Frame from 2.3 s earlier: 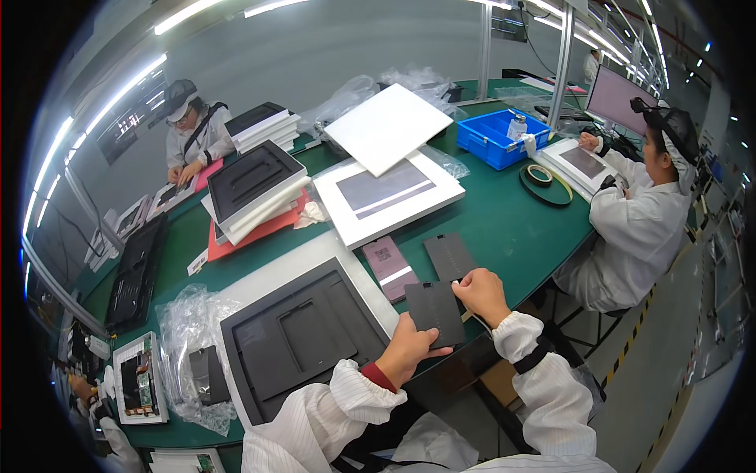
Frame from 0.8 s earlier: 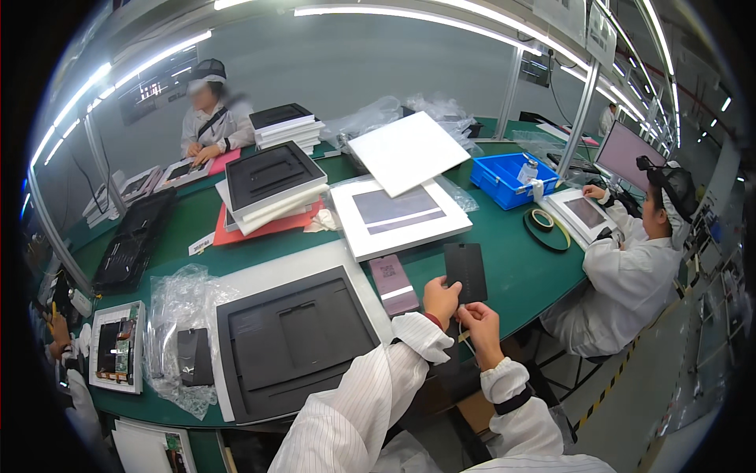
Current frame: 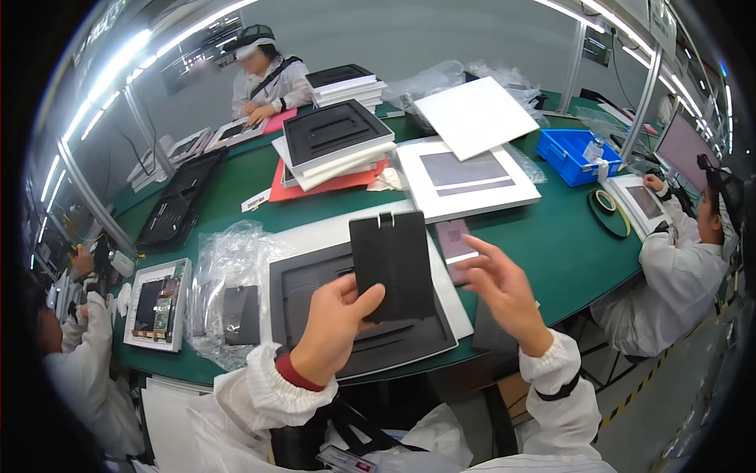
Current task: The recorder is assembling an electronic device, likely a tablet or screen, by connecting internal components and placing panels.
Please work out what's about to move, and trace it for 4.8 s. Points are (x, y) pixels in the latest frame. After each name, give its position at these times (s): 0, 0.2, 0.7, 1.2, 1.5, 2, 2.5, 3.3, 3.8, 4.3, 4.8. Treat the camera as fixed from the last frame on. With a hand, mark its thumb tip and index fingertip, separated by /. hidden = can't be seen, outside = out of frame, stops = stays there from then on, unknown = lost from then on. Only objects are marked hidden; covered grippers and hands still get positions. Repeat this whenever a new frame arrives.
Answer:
small black rectangular module: (391, 267) (360, 286) (364, 289) (368, 296) (368, 298) (366, 302) (364, 296) (364, 296) (364, 296) (362, 298) (360, 287)
large black back panel: (360, 319) (360, 319) (360, 319) (360, 319) (360, 319) (360, 319) (356, 304) (355, 303) (354, 303) (353, 302) (354, 293)
left hand: (381, 284)/(387, 278) (355, 306)/(354, 293) (354, 302)/(340, 255) (360, 299)/(346, 268) (362, 300)/(350, 274) (359, 298)/(350, 273) (351, 378)/(342, 358) (333, 388)/(323, 375) (331, 387)/(321, 377) (324, 379)/(321, 375) (248, 338)/(258, 320)
right hand: (469, 273)/(467, 238) (383, 277)/(367, 236) (384, 279)/(372, 251) (381, 287)/(377, 257) (378, 286)/(377, 258) (374, 285)/(365, 263) (394, 374)/(384, 352) (397, 373)/(393, 360) (391, 376)/(390, 361) (391, 372)/(386, 362) (383, 346)/(374, 334)

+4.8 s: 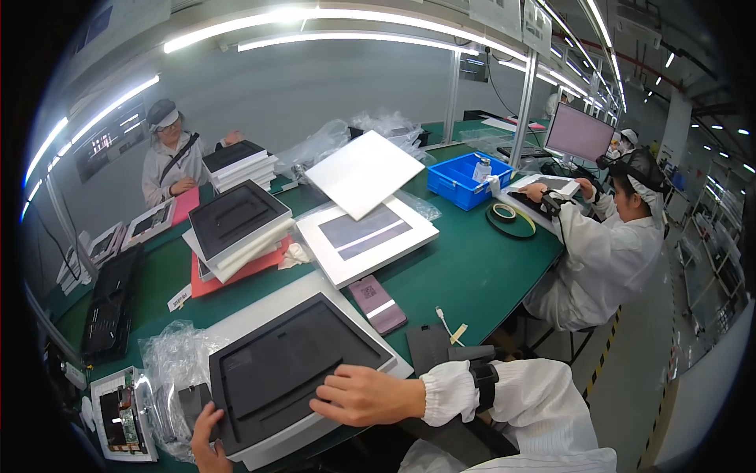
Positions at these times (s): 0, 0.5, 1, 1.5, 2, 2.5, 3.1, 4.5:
white display frame with screen: (310, 430) (250, 319) (236, 322) (303, 368) (304, 371) (301, 369) (256, 357) (167, 379)
large black back panel: (295, 369) hidden hidden hidden hidden hidden (344, 350) (344, 350)
left hand: (218, 433)/(221, 414) (188, 366)/(183, 353) (152, 345)/(158, 344) (226, 374)/(230, 378) (239, 399)/(216, 376) (313, 456)/(258, 406) (280, 449)/(243, 418) (253, 457)/(234, 447)
right hand: (338, 408)/(326, 400) (340, 284)/(350, 254) (320, 284)/(321, 260) (350, 323)/(350, 321) (361, 331)/(356, 306) (360, 323)/(369, 320) (322, 299)/(308, 297) (370, 366)/(358, 365)

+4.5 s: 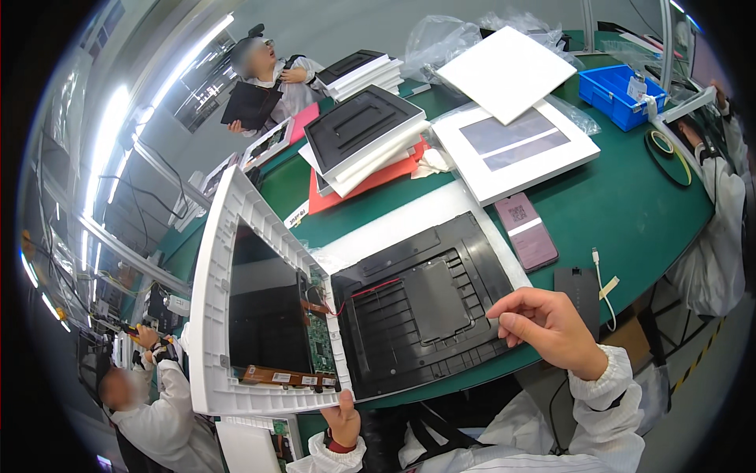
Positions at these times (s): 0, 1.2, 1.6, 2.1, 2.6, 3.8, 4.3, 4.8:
small black rectangular module: (578, 299) (578, 299) (578, 299) (578, 299) (578, 299) (565, 272) (558, 216) (555, 215)
white display frame with screen: (269, 305) (414, 298) stops
left hand: (346, 391)/(330, 376) (407, 390)/(373, 354) (406, 393)/(372, 354) (416, 433)/(413, 412) (445, 429)/(454, 419) (557, 295)/(557, 288) (565, 232)/(568, 235) (562, 236)/(562, 233)
right hand: (506, 320)/(492, 314) (520, 294)/(516, 273) (526, 304)/(528, 284) (517, 406)/(525, 394) (488, 463)/(501, 451) (614, 287)/(605, 303) (585, 265)/(583, 265) (585, 262)/(578, 269)

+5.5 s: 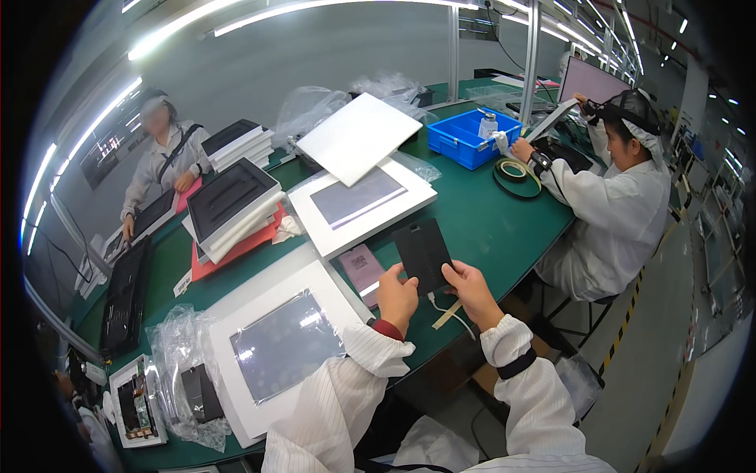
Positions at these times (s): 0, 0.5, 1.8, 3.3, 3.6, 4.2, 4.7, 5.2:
small black rectangular module: (424, 255) (441, 261) (445, 256) (425, 263) stops
left hand: (419, 280)/(411, 264) (385, 457)/(397, 442) (365, 455)/(371, 445) (328, 437)/(336, 436) (327, 439)/(333, 438) (333, 438)/(331, 429) (336, 444)/(334, 430) (336, 448)/(335, 435)
right hand: (452, 262)/(445, 263) (456, 264)/(460, 247) (473, 259)/(474, 254) (471, 274)/(484, 290) (468, 274)/(481, 290) (480, 272)/(494, 287) stops

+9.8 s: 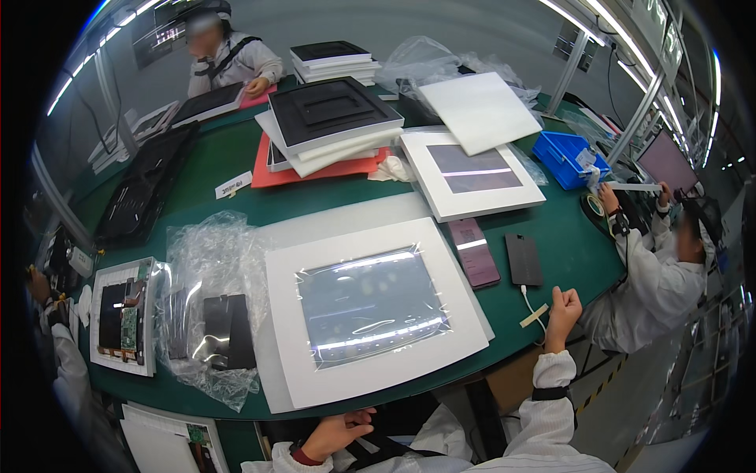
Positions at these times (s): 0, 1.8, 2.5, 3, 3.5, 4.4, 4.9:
left hand: (373, 427)/(370, 410) (372, 423)/(373, 412) (367, 427)/(370, 411) (373, 431)/(375, 415) (361, 433)/(361, 414) (353, 417)/(354, 406) (352, 410)/(359, 407)

